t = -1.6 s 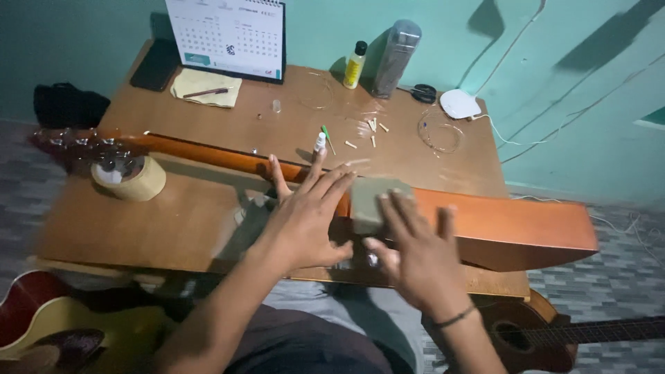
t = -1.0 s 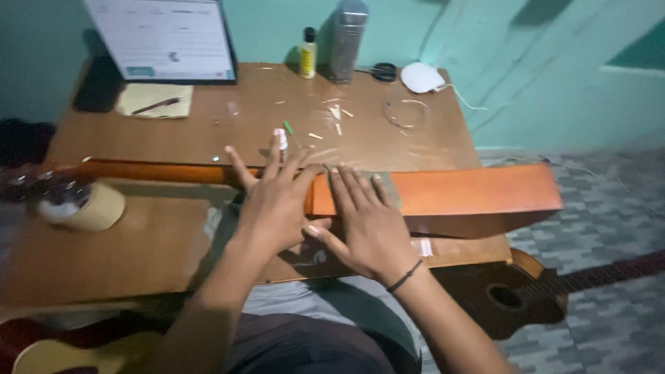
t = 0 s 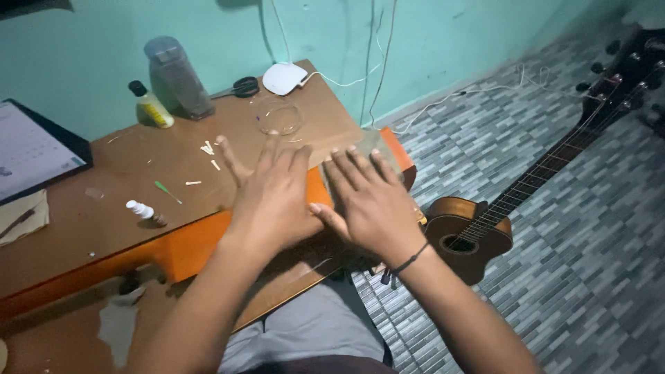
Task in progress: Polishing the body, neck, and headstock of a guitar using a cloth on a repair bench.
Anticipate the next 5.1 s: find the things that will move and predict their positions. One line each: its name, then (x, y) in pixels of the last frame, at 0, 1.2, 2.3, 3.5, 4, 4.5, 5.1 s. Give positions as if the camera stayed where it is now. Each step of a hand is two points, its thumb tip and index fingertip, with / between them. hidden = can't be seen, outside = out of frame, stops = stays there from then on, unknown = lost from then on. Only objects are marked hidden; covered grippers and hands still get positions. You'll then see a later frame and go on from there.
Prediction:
orange acoustic guitar: (203, 244) (355, 169) (370, 174) (335, 193) (337, 189) (369, 176) (344, 177)
grey-green polishing cloth: (359, 158) (428, 119) (438, 148) (384, 181) (394, 187) (435, 141) (400, 124)
left hand: (323, 209)/(302, 154) (359, 207)/(330, 160) (359, 218)/(329, 165) (342, 225)/(318, 169) (347, 222)/(321, 169) (355, 225)/(326, 173) (375, 206)/(335, 162)
right hand: (312, 206)/(328, 159) (448, 144)/(399, 112) (451, 175)/(418, 145) (407, 204)/(388, 224) (404, 208)/(387, 223) (464, 163)/(415, 153) (391, 187)/(400, 138)

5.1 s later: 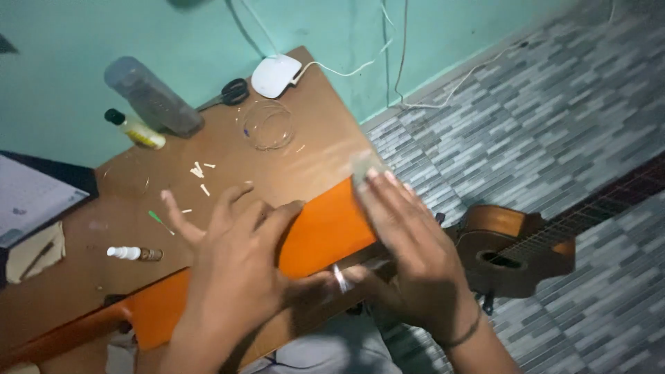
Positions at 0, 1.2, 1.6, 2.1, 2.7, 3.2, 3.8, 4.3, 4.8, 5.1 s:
orange acoustic guitar: (296, 244) (175, 305) (147, 318) (165, 306) (133, 332) (138, 328) (134, 334) (119, 337) (118, 332) (115, 342)
grey-green polishing cloth: (368, 171) (242, 242) (162, 273) (187, 285) (123, 339) (122, 338) (91, 340) (79, 338) (76, 335) (83, 334)
left hand: (344, 276)/(301, 208) (175, 346)/(132, 292) (153, 347)/(112, 299) outside/(32, 328) (79, 373)/(33, 331) (107, 337)/(106, 335) outside/(87, 329) outside/(89, 323) outside/(96, 319) outside/(105, 321)
right hand: (349, 271)/(371, 190) (234, 280)/(248, 244) (180, 336)/(155, 279) (174, 330)/(182, 260) (160, 370)/(122, 340) (149, 352)/(133, 329) (162, 355)/(140, 294) (109, 358)/(112, 285) (41, 285)/(94, 229) (29, 311)/(67, 255)

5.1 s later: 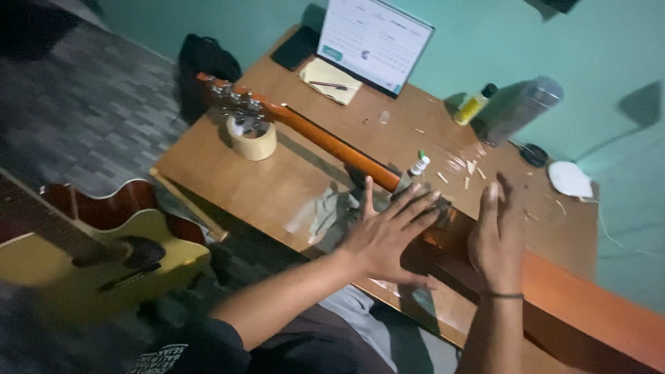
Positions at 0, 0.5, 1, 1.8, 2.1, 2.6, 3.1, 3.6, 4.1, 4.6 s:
orange acoustic guitar: (455, 234) (441, 226) (436, 226) (440, 229) (447, 229) (450, 230) (448, 235) (449, 233) (443, 233) (436, 226)
grey-green polishing cloth: (418, 197) (327, 141) (273, 114) (354, 163) (360, 160) (380, 175) (404, 195) (408, 192) (272, 119) (246, 133)
left hand: (434, 285)/(439, 209) (365, 192)/(357, 134) (328, 146)/(298, 98) (389, 223)/(395, 166) (401, 226)/(390, 176) (411, 249)/(407, 190) (420, 289)/(419, 228) (430, 278)/(439, 211) (339, 151)/(301, 104) (310, 160)/(269, 121)
right hand: (498, 185)/(503, 169) (475, 189)/(468, 180) (465, 195)/(459, 180) (466, 197)/(461, 179) (477, 199)/(467, 177) (478, 198)/(475, 170) (479, 203)/(469, 173) (478, 203)/(472, 169) (468, 203)/(469, 174) (462, 198)/(465, 175)

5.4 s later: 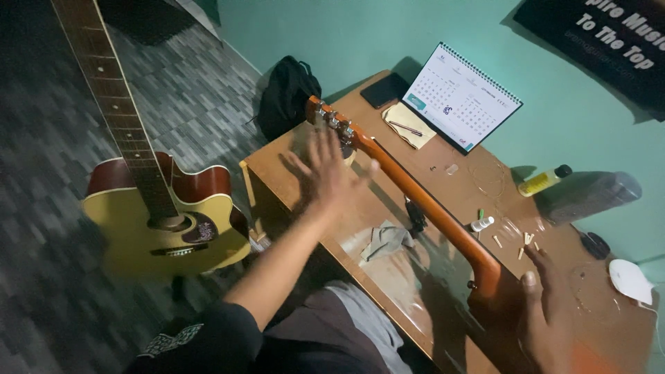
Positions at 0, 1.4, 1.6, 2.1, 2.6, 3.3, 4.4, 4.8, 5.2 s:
grey-green polishing cloth: (317, 140) (325, 141) (327, 143) (327, 147) (324, 137) (322, 146) (330, 142) (326, 147) (339, 142)
left hand: (376, 161)/(331, 127) (368, 158)/(328, 132) (375, 167)/(338, 138) (370, 170)/(342, 140) (315, 140)/(311, 115) (334, 152)/(323, 136) (345, 159)/(330, 135) (357, 168)/(335, 145) (364, 183)/(351, 147)
right hand: (532, 273)/(527, 250) (537, 274)/(533, 251) (535, 270)/(532, 250) (532, 276)/(526, 251) (515, 274)/(520, 254) (501, 278)/(514, 257) stops

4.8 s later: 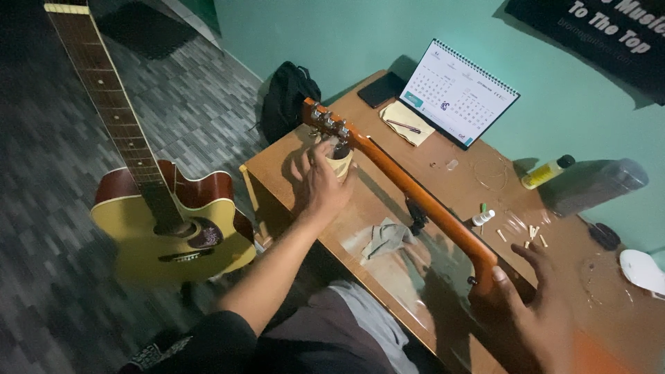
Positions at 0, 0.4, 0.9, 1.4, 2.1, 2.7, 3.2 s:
grey-green polishing cloth: (322, 148) (334, 143) (325, 148) (318, 146) (318, 154) (356, 207) (383, 199)
left hand: (354, 167)/(330, 145) (361, 181)/(346, 146) (355, 170)/(345, 152) (359, 183)/(337, 165) (358, 181)/(328, 163) (373, 179)/(378, 184) (407, 164)/(394, 176)
right hand: (499, 269)/(512, 248) (499, 269)/(513, 248) (498, 268)/(511, 247) (499, 265)/(510, 248) (507, 261)/(512, 252) (464, 310)/(537, 281) (501, 324)/(518, 274)

